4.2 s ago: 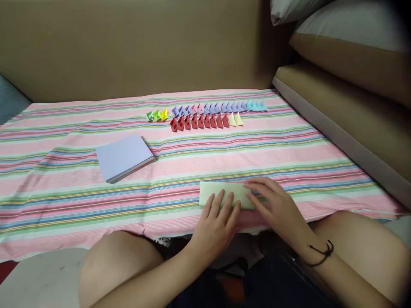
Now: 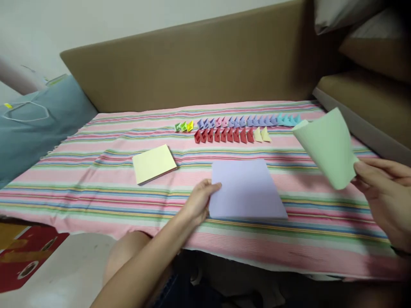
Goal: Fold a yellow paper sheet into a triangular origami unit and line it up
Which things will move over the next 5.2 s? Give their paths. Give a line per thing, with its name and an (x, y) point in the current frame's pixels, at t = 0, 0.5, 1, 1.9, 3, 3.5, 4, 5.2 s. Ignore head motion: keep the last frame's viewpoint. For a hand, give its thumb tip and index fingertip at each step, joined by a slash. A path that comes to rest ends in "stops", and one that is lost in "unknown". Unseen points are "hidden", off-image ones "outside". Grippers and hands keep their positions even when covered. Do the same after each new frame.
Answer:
pale yellow paper sheet: (329, 147) (267, 183) (256, 197) (256, 206) (253, 206) stops
thin stack of lavender paper: (245, 188) (256, 210) stops
left hand: (224, 183)/(216, 186) (237, 195)/(228, 169) (244, 213)/(241, 217) (266, 244)/(264, 215) (262, 234)/(260, 208) (262, 235)/(260, 207) unknown
right hand: (354, 164)/(357, 162) (298, 182)/(296, 179) (285, 245)/(271, 214) (275, 201)/(274, 202) (273, 223)/(259, 214) (271, 220)/(261, 213) (270, 219)/(260, 211) (270, 216)/(260, 204)

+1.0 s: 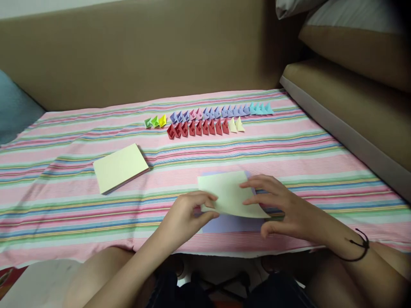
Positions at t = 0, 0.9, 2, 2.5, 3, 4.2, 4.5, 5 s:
pale yellow paper sheet: (230, 192) (232, 200) stops
left hand: (219, 212)/(216, 216) (243, 238)/(240, 209) (238, 228)/(236, 202) (239, 229)/(236, 201) unknown
right hand: (258, 236)/(245, 207) (249, 193)/(248, 193) (248, 216)/(236, 208) (246, 213)/(237, 207) (245, 212)/(236, 205) (244, 209)/(235, 198) stops

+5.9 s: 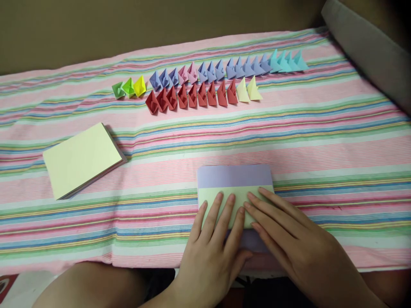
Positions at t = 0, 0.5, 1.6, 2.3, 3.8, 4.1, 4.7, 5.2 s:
left hand: (251, 248)/(246, 209) (250, 249)/(245, 210) (252, 248)/(246, 208) (252, 256)/(246, 210) (226, 254)/(194, 208) (223, 218)/(242, 214) (229, 223)/(241, 207) (229, 223)/(244, 209)
right hand: (261, 225)/(245, 207) (259, 221)/(246, 207) (258, 224)/(246, 207) (256, 222)/(243, 209) (255, 220)/(245, 208) (252, 221)/(244, 210) (239, 221)/(242, 205) (280, 224)/(255, 200)

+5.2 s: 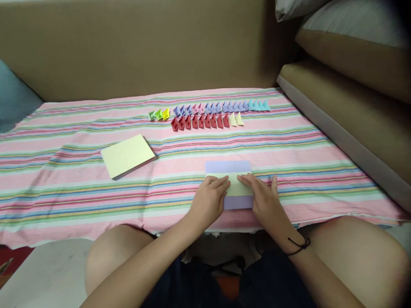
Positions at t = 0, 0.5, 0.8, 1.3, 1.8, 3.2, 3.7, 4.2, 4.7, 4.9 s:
left hand: (225, 191)/(235, 183) (223, 191)/(233, 183) (220, 192)/(234, 183) (221, 191)/(234, 184) (215, 193)/(232, 183) (210, 193)/(230, 183) (209, 192)/(230, 183) (227, 193)/(230, 191) (228, 192)/(231, 192) (227, 190)/(231, 188)
right hand: (257, 193)/(241, 177) (238, 201)/(232, 199) (244, 201)/(240, 204) (268, 202)/(262, 201) (237, 192)/(234, 185) unknown

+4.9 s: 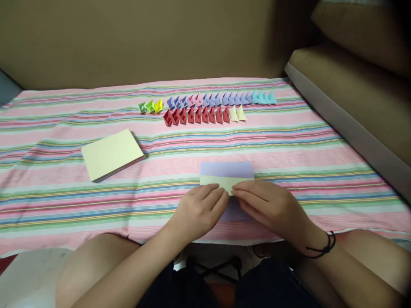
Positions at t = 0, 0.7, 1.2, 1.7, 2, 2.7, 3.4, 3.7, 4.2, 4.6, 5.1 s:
pale yellow paper sheet: (227, 186) (234, 220) (237, 211) (234, 223) (238, 216) (243, 223) (242, 224) (243, 232) (244, 234) (239, 222) (238, 216)
left hand: (224, 201)/(229, 198) (227, 201)/(226, 208) (213, 196)/(211, 202) (234, 207)/(231, 206) (244, 209)/(241, 210) (239, 205)/(242, 214) (238, 203)/(242, 211) (243, 209)/(244, 220) (242, 211)/(240, 215) (232, 197)/(232, 206) (221, 189)/(221, 188)
right hand: (244, 197)/(231, 195) (238, 196)/(238, 203) (244, 189)/(246, 195) (237, 195)/(234, 192) (244, 194)/(243, 193) (243, 196)/(241, 206) (241, 195)/(242, 206) (237, 200)/(236, 202) (244, 190)/(241, 194) (244, 186)/(239, 190) (237, 185)/(234, 189)

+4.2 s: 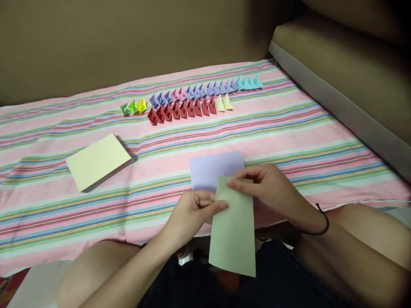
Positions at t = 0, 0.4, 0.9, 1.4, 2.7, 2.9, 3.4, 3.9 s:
pale yellow paper sheet: (234, 226) (228, 215) (229, 208) stops
left hand: (229, 203)/(230, 207) (219, 191)/(221, 199) (210, 184)/(210, 183) (214, 196)/(214, 196) (215, 197)/(214, 177) (214, 197)/(212, 173) (216, 198)/(214, 178) (214, 190)/(209, 172)
right hand: (230, 182)/(230, 187) (230, 178)/(228, 182) (225, 178)/(224, 182) (224, 176)/(223, 180) (224, 176)/(223, 179) (224, 176)/(225, 180) (224, 176)/(223, 171) (224, 176)/(224, 169)

